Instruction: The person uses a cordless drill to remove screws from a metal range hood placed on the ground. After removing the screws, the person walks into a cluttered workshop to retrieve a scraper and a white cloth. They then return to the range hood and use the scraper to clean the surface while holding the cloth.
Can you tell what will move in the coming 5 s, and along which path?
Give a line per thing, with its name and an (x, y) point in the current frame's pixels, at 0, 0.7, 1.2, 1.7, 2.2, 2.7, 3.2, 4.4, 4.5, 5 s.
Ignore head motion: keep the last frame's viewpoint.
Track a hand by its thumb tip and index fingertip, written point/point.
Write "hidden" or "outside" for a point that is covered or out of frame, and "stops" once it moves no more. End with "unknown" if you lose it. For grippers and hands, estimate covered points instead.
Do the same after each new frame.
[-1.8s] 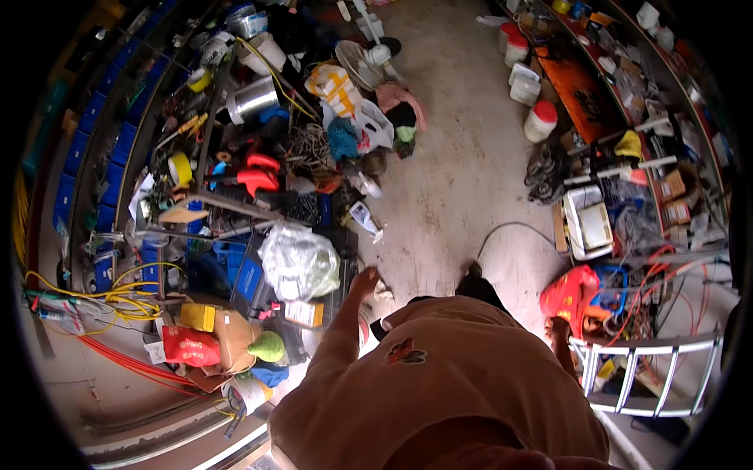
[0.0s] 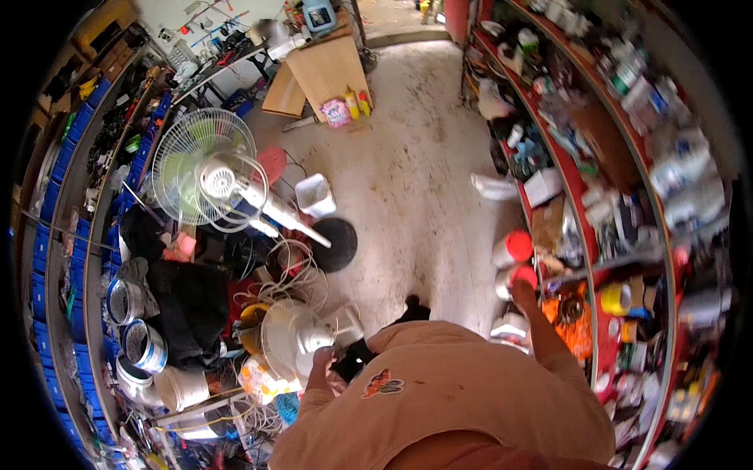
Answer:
red-handled scraper: hidden hidden hidden hidden (349, 24) (349, 24) (349, 24) (347, 15) (348, 10) outside
left hand: (326, 363)/(324, 354) (359, 170)/(356, 169) (348, 93)/(345, 94) (370, 24)/(368, 25) (357, 14)/(355, 15) outside (357, 11)/(354, 12) (349, 15)/(347, 15) (351, 10)/(348, 10) outside
right hand: (494, 290)/(497, 285) (509, 136)/(510, 133) (463, 74)/(465, 75) (455, 43)/(457, 44) (409, 5)/(410, 5) (427, 9)/(429, 10) outside (406, 4)/(406, 3) (408, 4)/(408, 4) outside

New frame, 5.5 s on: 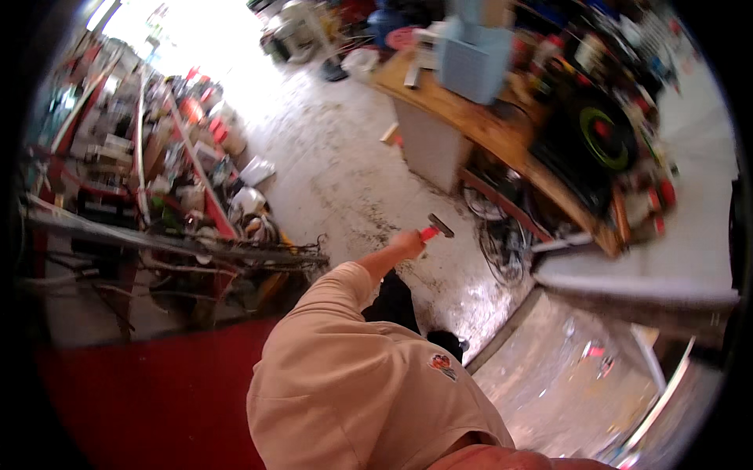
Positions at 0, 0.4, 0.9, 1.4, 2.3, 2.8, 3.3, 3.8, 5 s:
red-handled scraper: (429, 233) (310, 184) (258, 148) (264, 68) (308, 54) (254, 55) (246, 40) (259, 6) (231, 0)
white rectangular cloth: (258, 172) (258, 172) (258, 172) (258, 172) (259, 158) (229, 90) (226, 54) (244, 23) (221, 14)
white cloth bag with drawstring: hidden hidden hidden hidden (264, 145) (218, 85) (206, 65) (192, 72) hidden
left hand: (424, 247)/(416, 243) (310, 191)/(306, 194) (260, 147)/(258, 154) (260, 69)/(257, 70) (255, 151)/(258, 152) (212, 89)/(215, 92) (198, 71)/(196, 74) (188, 76)/(186, 78) (193, 61)/(194, 64)
right hand: (510, 400)/(507, 401) (475, 269)/(473, 271) (349, 82)/(351, 84) (263, 71)/(265, 75) (307, 54)/(309, 57) (248, 58)/(254, 61) (241, 46)/(244, 44) (255, 11)/(258, 11) (229, 4)/(231, 4)

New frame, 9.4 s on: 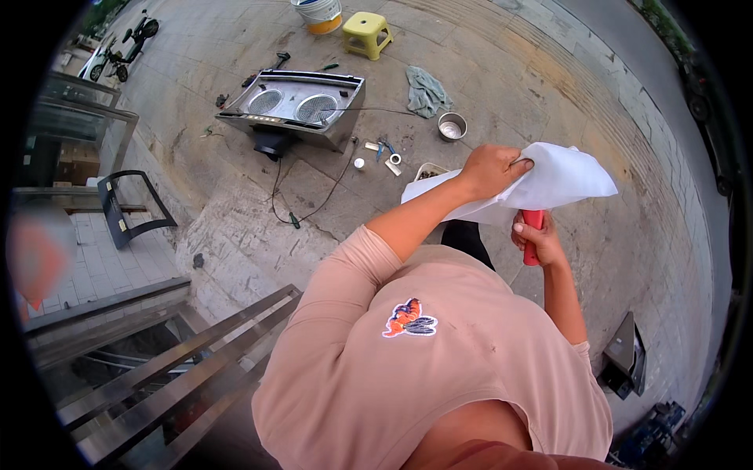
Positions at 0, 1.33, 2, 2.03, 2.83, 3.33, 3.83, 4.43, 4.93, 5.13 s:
red-handled scraper: (533, 223) outside outside outside (267, 13) (261, 62) (266, 74) stops
white rectangular cloth: (544, 182) (288, 1) outside outside (285, 13) (287, 38) (279, 45) stops
left hand: (529, 167)/(513, 167) (263, 4)/(271, 7) outside outside (278, 5)/(270, 17) (267, 59)/(261, 63) (266, 75)/(265, 76) stops
right hand: (513, 228)/(521, 225) outside outside outside (264, 12)/(273, 18) (276, 39)/(284, 41) (275, 44)/(280, 47) stops

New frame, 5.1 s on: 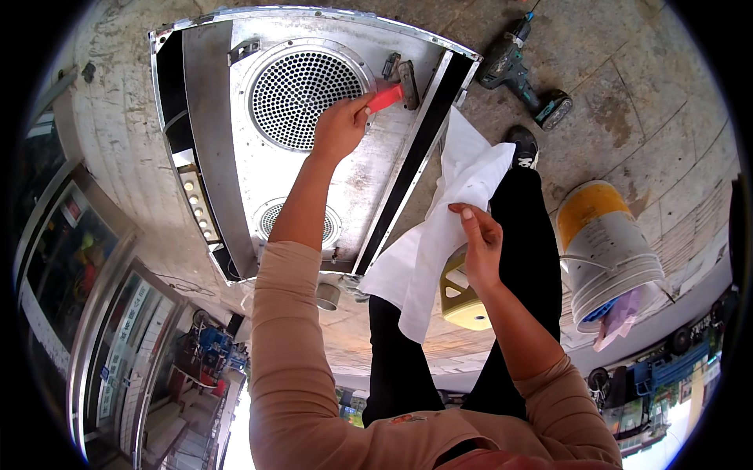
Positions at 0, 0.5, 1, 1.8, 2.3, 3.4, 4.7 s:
red-handled scraper: (386, 98) (383, 99) (385, 100) (381, 263) (313, 189) hidden (396, 127)
white rectangular cloth: (440, 223) (443, 223) (449, 223) (400, 231) (425, 286) (425, 281) (422, 273)
left hand: (365, 110)/(368, 95) (367, 109)/(372, 94) (366, 109)/(373, 96) (361, 274)/(372, 258) (314, 226)/(322, 211) (424, 98)/(417, 102) (390, 149)/(386, 126)
right hand: (463, 211)/(451, 211) (456, 224)/(457, 209) (465, 223)/(470, 207) (418, 232)/(433, 221) (428, 246)/(430, 238) (421, 243)/(423, 233) (427, 230)/(433, 214)

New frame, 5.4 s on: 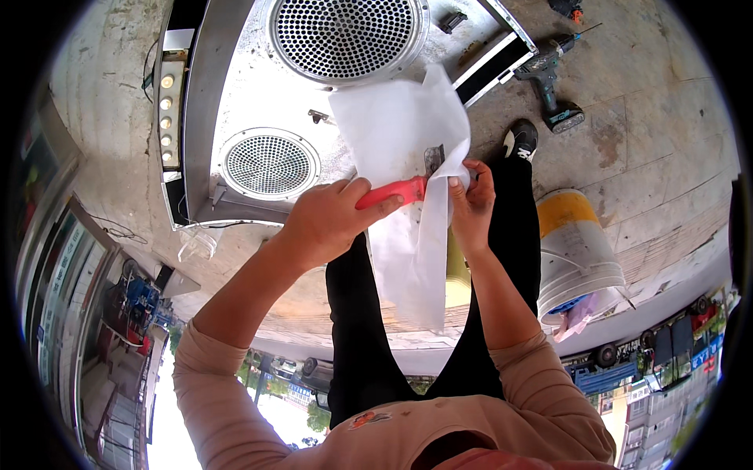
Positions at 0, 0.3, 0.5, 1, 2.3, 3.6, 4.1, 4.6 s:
red-handled scraper: (400, 193) (411, 208) (383, 111) (497, 40) hidden (390, 116) (403, 174) (413, 55)
white rectangular cloth: (408, 182) (442, 236) (440, 238) (446, 239) (452, 233) (441, 168) (434, 221) (440, 259)
left hand: (353, 218)/(397, 200) (359, 234)/(403, 214) (337, 144)/(381, 125) (478, 34)/(483, 33) (478, 46)/(477, 46) (337, 149)/(380, 130) (362, 200)/(391, 193) (392, 62)/(407, 44)
right hand: (449, 178)/(461, 162) (457, 176)/(453, 176) (451, 186)/(450, 180) (447, 191)/(448, 181) (452, 184)/(453, 174) (489, 158)/(485, 148) (445, 180)/(444, 172) (436, 210)/(433, 201)

